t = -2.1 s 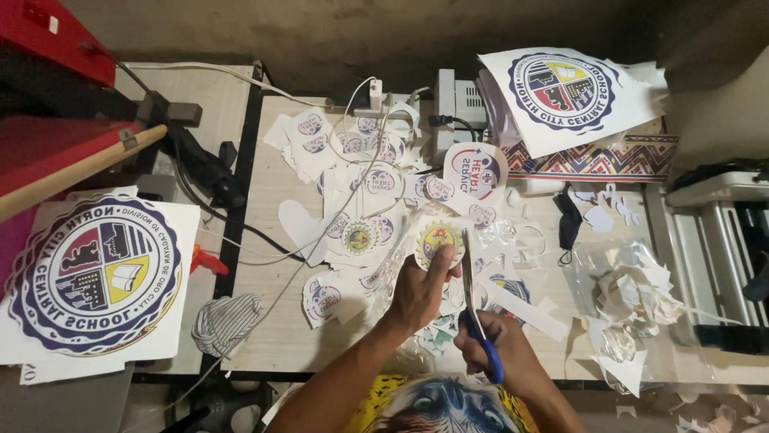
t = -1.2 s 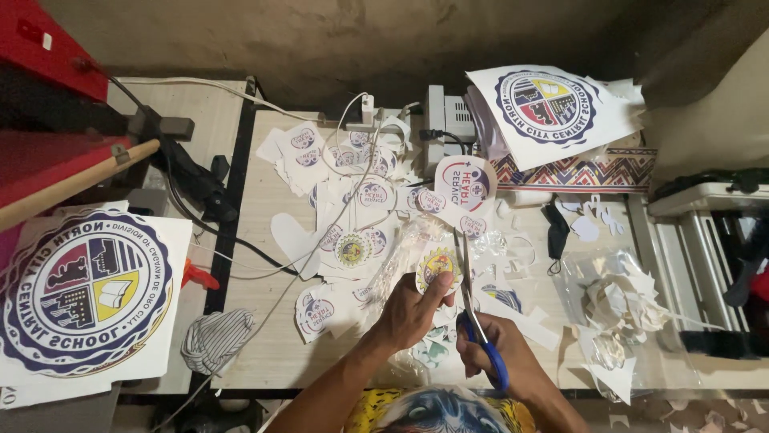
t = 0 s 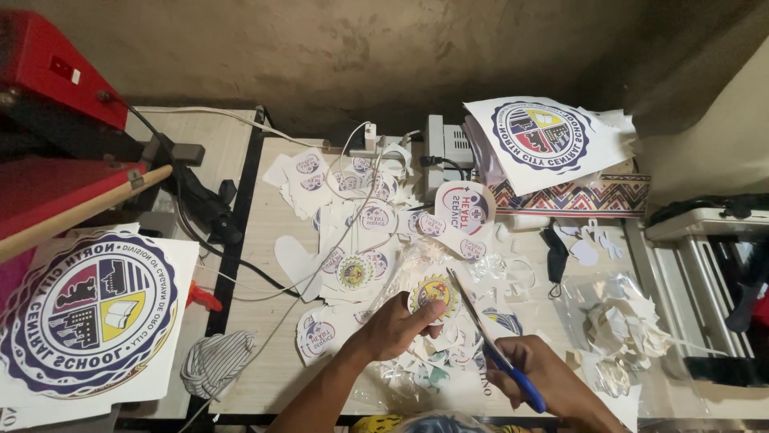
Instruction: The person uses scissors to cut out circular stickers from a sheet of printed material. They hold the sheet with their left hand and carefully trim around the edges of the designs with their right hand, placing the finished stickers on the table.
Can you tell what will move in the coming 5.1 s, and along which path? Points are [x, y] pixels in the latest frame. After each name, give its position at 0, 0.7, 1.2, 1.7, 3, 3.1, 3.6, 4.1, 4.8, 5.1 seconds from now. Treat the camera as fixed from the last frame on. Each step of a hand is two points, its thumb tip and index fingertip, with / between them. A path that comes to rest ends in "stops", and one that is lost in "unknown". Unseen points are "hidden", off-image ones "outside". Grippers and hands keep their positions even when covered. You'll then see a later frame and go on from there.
blue-handled scissors: [482, 331] [461, 333] [465, 328] [470, 328] [464, 331] [464, 330] [470, 337] [481, 345] [480, 347] [486, 325]
round yellow emblem sticker: [434, 297] [429, 283] [437, 293] [436, 295] [435, 302] [436, 305] [437, 311] [437, 316] [433, 311] [442, 334]
left hand: [439, 303]/[438, 322] [434, 283]/[444, 291] [447, 293]/[446, 314] [445, 294]/[442, 320] [441, 298]/[438, 307] [444, 302]/[440, 310] [443, 309]/[438, 316] [444, 318]/[439, 318] [441, 316]/[429, 317] [450, 335]/[441, 345]
right hand: [486, 377]/[495, 379] [451, 374]/[458, 374] [453, 371]/[458, 370] [461, 369]/[469, 373] [455, 380]/[461, 379] [455, 379]/[461, 378] [470, 386]/[475, 382] [484, 395]/[499, 396] [482, 395]/[496, 396] [460, 361]/[461, 355]

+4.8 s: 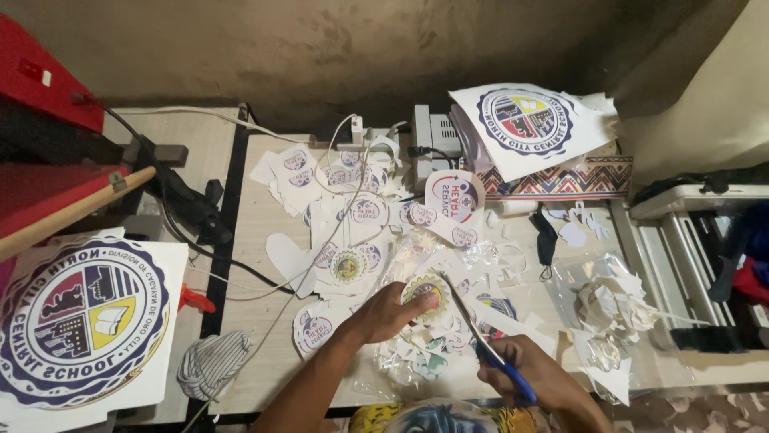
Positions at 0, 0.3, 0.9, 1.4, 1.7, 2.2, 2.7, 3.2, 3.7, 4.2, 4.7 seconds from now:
blue-handled scissors: [473, 330] [478, 308] [474, 312] [481, 307] [481, 310] [483, 308] [484, 299] [484, 302] [483, 301] [491, 302] [502, 282]
round yellow emblem sticker: [425, 296] [436, 319] [395, 296] [351, 273] stops
round yellow emblem sticker: hidden [437, 284] [437, 284] [437, 284] [437, 284] [437, 284] [437, 284] [438, 285] [436, 286] [443, 279] [456, 298]
left hand: [434, 300]/[422, 302] [444, 319]/[435, 330] [379, 302]/[381, 300] [340, 277]/[335, 274] [379, 283]/[374, 275] [424, 299]/[435, 287] [423, 306]/[427, 305] [425, 294]/[438, 282] [423, 293]/[434, 284] [437, 283]/[441, 271] [427, 308]/[427, 285]
right hand: [477, 375]/[491, 376] [454, 343]/[455, 338] [458, 334]/[458, 331] [474, 331]/[474, 326] [475, 331]/[474, 328] [473, 326]/[478, 330] [473, 323]/[481, 326] [473, 323]/[480, 328] [476, 323]/[480, 325] [474, 316]/[474, 322] [476, 309]/[481, 314]

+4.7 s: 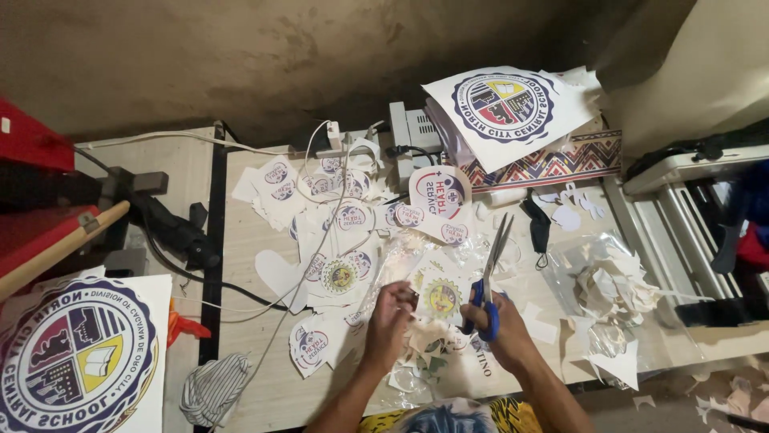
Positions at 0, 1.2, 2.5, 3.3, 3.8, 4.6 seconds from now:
blue-handled scissors: [487, 277] [438, 326] [455, 326] [466, 328] [441, 328] [445, 321]
round yellow emblem sticker: [441, 298] [411, 290] [405, 292] [402, 294] [400, 273] [414, 290]
left hand: [413, 311]/[411, 288] [420, 294]/[426, 293] [415, 296]/[414, 270] [411, 303]/[415, 298] [434, 297]/[430, 281] [420, 293]/[425, 296]
right hand: [463, 307]/[469, 311] [424, 370]/[426, 361] [454, 367]/[464, 370] [476, 372]/[483, 370] [435, 364]/[443, 368] [436, 360]/[441, 361]

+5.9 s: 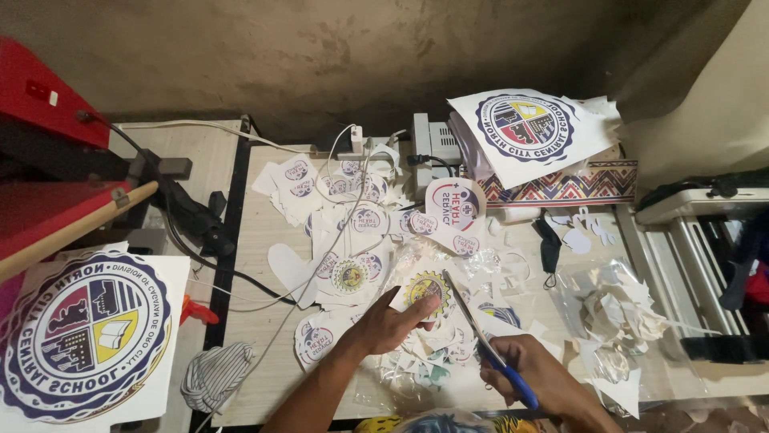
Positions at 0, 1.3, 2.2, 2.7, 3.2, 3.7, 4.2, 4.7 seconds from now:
blue-handled scissors: [476, 330] [458, 334] [460, 323] [470, 327] [481, 330] [452, 330] [451, 323] [453, 320]
round yellow emblem sticker: [428, 295] [433, 281] [429, 284] [428, 290] [427, 292] [417, 280] [421, 285] [414, 284]
left hand: [430, 306]/[437, 292] [437, 282]/[443, 287] [435, 285]/[439, 286] [433, 289]/[435, 296] [433, 293]/[431, 308] [430, 282]/[436, 287] [429, 282]/[432, 305] [422, 280]/[424, 308]
right hand: [480, 375]/[490, 377] [444, 373]/[452, 378] [455, 364]/[460, 369] [472, 369]/[480, 373] [487, 372]/[502, 375] [446, 373]/[454, 377] [440, 364]/[449, 369] [449, 364]/[455, 364]

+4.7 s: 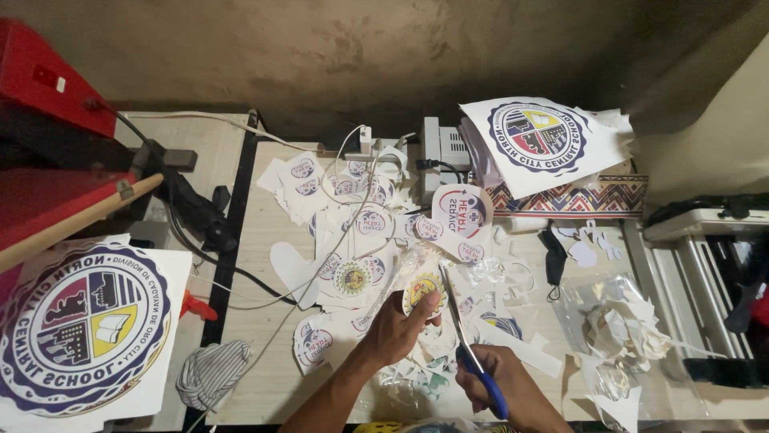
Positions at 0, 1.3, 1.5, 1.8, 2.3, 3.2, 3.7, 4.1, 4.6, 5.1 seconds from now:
blue-handled scissors: [460, 333] [458, 341] [459, 341] [463, 339] [468, 339] [484, 343] [482, 349] [482, 347] [490, 353] [494, 350]
round yellow emblem sticker: [424, 295] [431, 289] [430, 291] [435, 300] [434, 301] [434, 309] [438, 316] [436, 318] [434, 320] [432, 325]
left hand: [433, 292]/[432, 320] [432, 286]/[436, 302] [433, 291]/[430, 309] [440, 300]/[433, 312] [441, 300]/[434, 316] [438, 309]/[442, 321] [443, 318]/[437, 329] [444, 320]/[431, 327] [439, 322]/[429, 331] [439, 328]/[419, 335]
right hand: [456, 378]/[460, 378] [445, 383]/[452, 386] [449, 385]/[453, 385] [449, 381]/[455, 384] [462, 384]/[467, 387] [489, 396]/[499, 394] [482, 401]/[494, 400] [488, 397]/[501, 396] [500, 398]/[521, 401] [504, 404]/[515, 398]

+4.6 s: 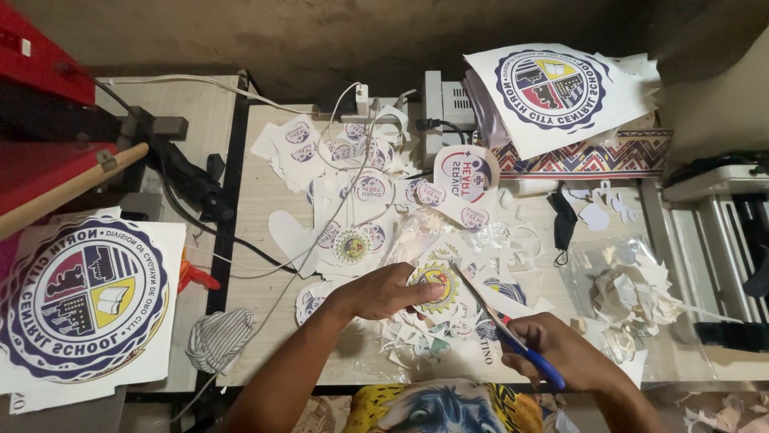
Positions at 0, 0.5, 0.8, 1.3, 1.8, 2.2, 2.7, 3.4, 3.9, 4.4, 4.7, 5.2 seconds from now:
blue-handled scissors: [493, 316] [497, 314] [489, 315] [484, 314] [485, 313] [484, 313] [489, 307] [457, 284] [489, 288] [494, 292] [491, 288] [489, 284]
round yellow emblem sticker: [434, 285] [432, 290] [439, 301] [438, 308] [440, 310] [438, 311] [434, 303] [399, 283] [351, 246] stops
white paper piece with yellow emblem: hidden [444, 259] [444, 259] [444, 259] [444, 259] [444, 259] [444, 259] [444, 259] [444, 259] [444, 259] [450, 256] [459, 251]
left hand: [438, 288]/[429, 296] [438, 294]/[419, 299] [443, 305]/[428, 317] [440, 312]/[426, 323] [440, 312]/[433, 324] [439, 314]/[432, 325] [438, 313]/[427, 321] [387, 289]/[388, 287] [354, 251]/[340, 236] [453, 283]/[454, 272] [459, 286]/[456, 266] [450, 261]/[444, 262]
right hand: [502, 361]/[523, 364] [505, 368]/[517, 361] [501, 367]/[508, 359] [500, 365]/[507, 358] [503, 369]/[508, 359] [509, 373]/[512, 359] [497, 362]/[509, 358] [441, 311]/[444, 311] [477, 312]/[478, 310] [479, 311]/[483, 315] [476, 308]/[483, 314] [475, 306]/[484, 314]

